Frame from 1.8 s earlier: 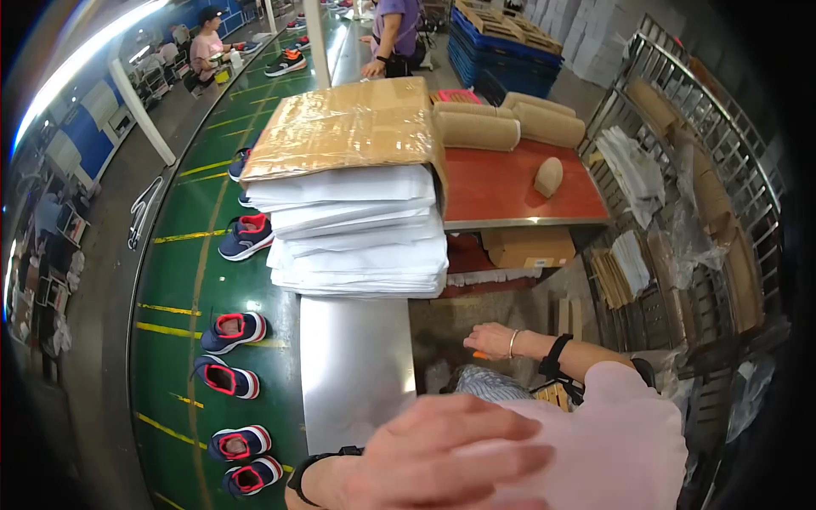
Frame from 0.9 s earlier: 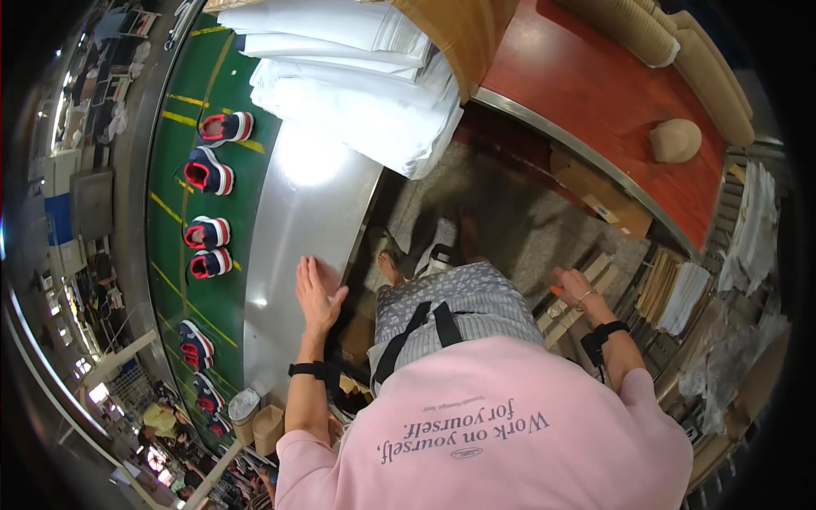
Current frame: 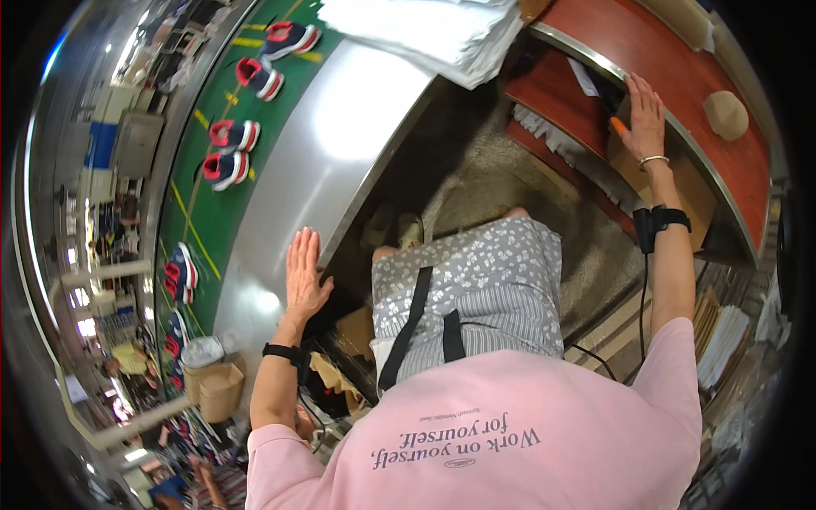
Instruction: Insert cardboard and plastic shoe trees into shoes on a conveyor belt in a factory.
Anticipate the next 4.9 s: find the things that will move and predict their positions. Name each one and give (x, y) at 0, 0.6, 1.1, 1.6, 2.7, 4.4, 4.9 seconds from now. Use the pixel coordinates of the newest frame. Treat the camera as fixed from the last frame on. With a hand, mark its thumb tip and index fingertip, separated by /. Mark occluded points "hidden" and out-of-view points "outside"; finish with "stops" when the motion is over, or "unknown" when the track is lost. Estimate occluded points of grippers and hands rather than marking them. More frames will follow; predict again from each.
left hand: (327, 278)/(312, 232) (297, 334)/(266, 318) (305, 323)/(267, 318) (315, 357)/(285, 364) (397, 394)/(413, 398) unknown
right hand: (622, 114)/(629, 75) (572, 89)/(568, 55) (313, 232)/(290, 225) (298, 230)/(281, 218) (295, 230)/(279, 220) (311, 285)/(298, 281) (321, 282)/(309, 279)

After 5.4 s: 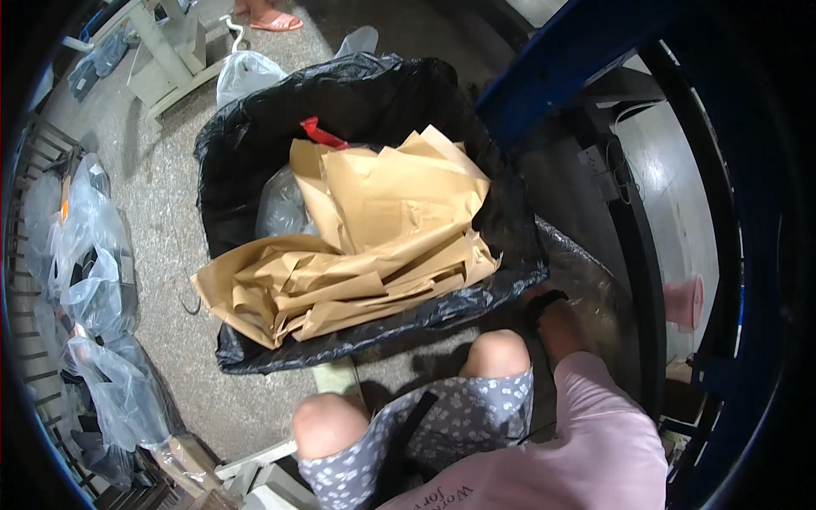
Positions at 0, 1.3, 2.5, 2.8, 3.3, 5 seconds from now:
short clear bag of cardboard shoe trees: (580, 274) outside outside outside outside outside
right hand: (498, 275)/(507, 250) (642, 504)/outside (620, 482)/(625, 488) (609, 484)/(609, 488) (620, 479)/(619, 485) (633, 493)/(627, 507)

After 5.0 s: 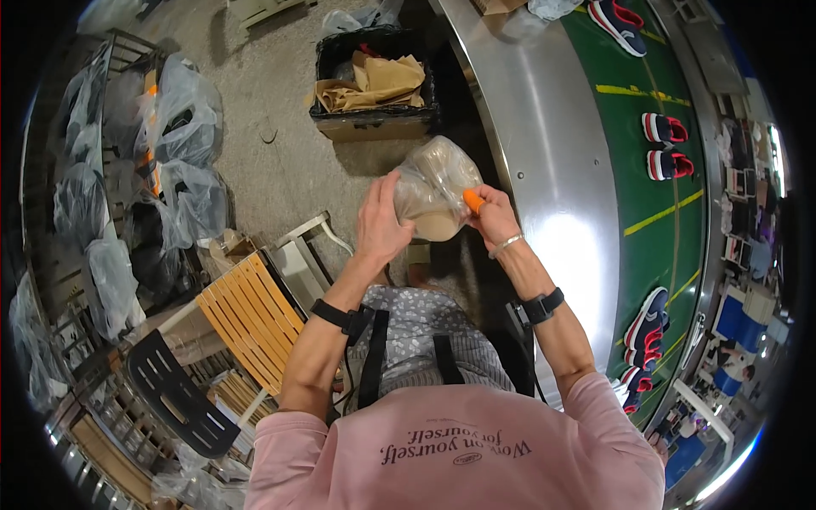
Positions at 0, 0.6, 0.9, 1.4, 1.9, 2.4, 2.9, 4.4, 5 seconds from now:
short clear bag of cardboard shoe trees: (436, 189) (444, 177) (447, 172) (440, 164) (447, 182) (448, 182) (443, 181) (458, 214) (445, 211)
left hand: (405, 217)/(396, 172) (407, 206)/(408, 156) (409, 198)/(408, 150) (405, 188)/(406, 141) (412, 208)/(412, 156) (411, 210)/(411, 157) (422, 212)/(407, 163) (434, 226)/(426, 230) (420, 224)/(414, 234)
right hand: (468, 198)/(461, 198) (481, 195)/(475, 193) (482, 207)/(477, 193) (537, 215)/(543, 185) (533, 203)/(542, 175) (529, 197)/(541, 171) (529, 194)/(540, 167) (529, 176)/(536, 150) (527, 169)/(532, 143)

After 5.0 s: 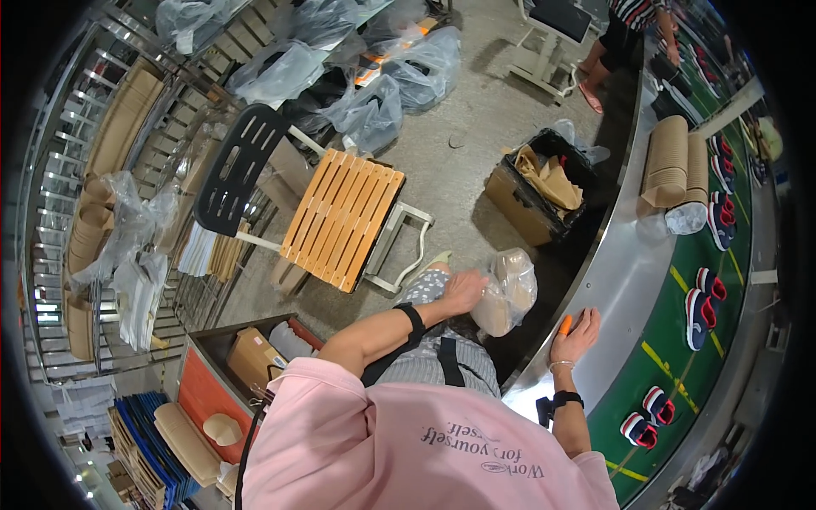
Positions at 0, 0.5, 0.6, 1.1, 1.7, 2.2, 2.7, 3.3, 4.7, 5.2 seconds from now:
short clear bag of cardboard shoe trees: (505, 291) (506, 296) (504, 297) (496, 300) (338, 334) (179, 301) (150, 246) (205, 194) (223, 188) (223, 188)
left hand: (486, 280)/(474, 283) (489, 291)/(476, 295) (494, 297)/(476, 301) (482, 311)/(467, 319) (313, 353)/(300, 377) (169, 323)/(165, 340) (130, 244)/(132, 244) (194, 198)/(196, 201) (192, 260)/(192, 258) (181, 257)/(181, 255)
right hand: (570, 320)/(588, 307) (570, 315)/(588, 305) (569, 313)/(587, 302) (579, 314)/(595, 303) (592, 305)/(604, 298) (534, 331)/(533, 327) (479, 330)/(476, 330) (380, 301)/(378, 291) (369, 271)/(371, 260) (215, 129)/(210, 128)

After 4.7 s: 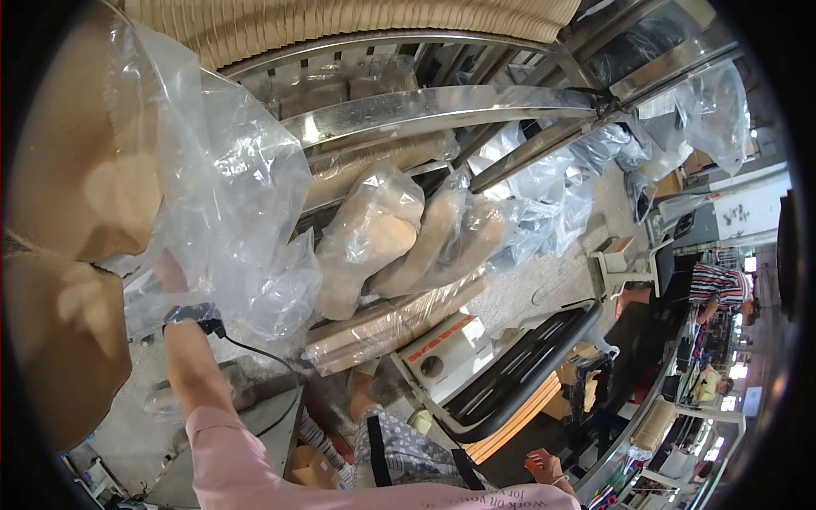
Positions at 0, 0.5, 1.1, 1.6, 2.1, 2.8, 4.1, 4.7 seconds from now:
long clear bag of cardboard shoe trees: (370, 163) (370, 163) (339, 134) (365, 174) (338, 228) (363, 377) (554, 481) (512, 487)
left hand: (194, 253)/(192, 247) (180, 245)/(179, 238) (187, 284)/(185, 273) (175, 267)/(174, 255) (176, 283)/(176, 269) (302, 356)/(291, 334) (577, 501)/(592, 491) outside
right hand: (527, 466)/(529, 456) (585, 319)/(582, 306) (444, 147)/(441, 145) (466, 139)/(463, 144) (457, 254)/(471, 253) (541, 463)/(559, 452) (533, 483)/(535, 484) outside

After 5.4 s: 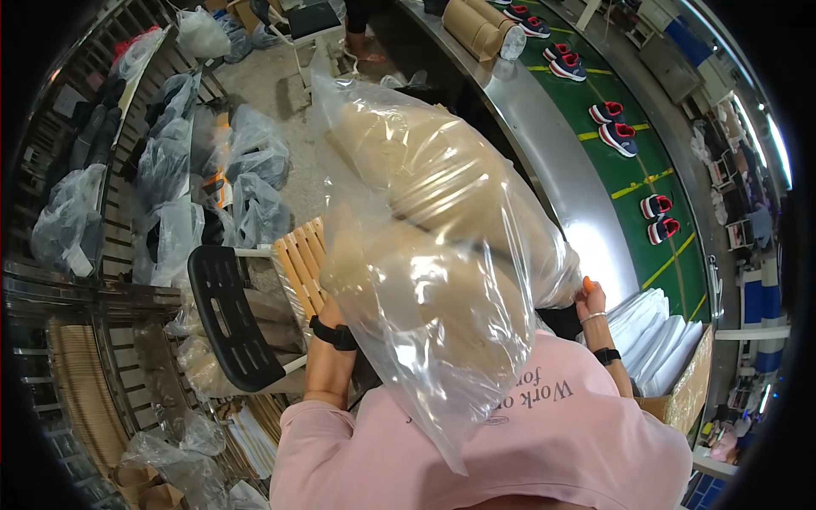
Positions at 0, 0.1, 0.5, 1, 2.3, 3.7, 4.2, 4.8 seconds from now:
long clear bag of cardboard shoe trees: (446, 242) (437, 246) (450, 249) (490, 177) (578, 170) (583, 160) (569, 147) (557, 150)
left hand: (359, 259)/(375, 232) (357, 255)/(372, 229) (337, 263)/(351, 238) (393, 172)/(415, 153) (565, 165)/(566, 159) (555, 149)/(553, 146) (538, 147)/(539, 138) (529, 97)/(529, 89)
right hand: (590, 280)/(587, 281) (586, 276)/(584, 276) (586, 259)/(584, 260) (657, 271)/(655, 272) (597, 216)/(611, 202) (579, 160)/(588, 145) (609, 193)/(614, 192) (554, 133)/(562, 118)

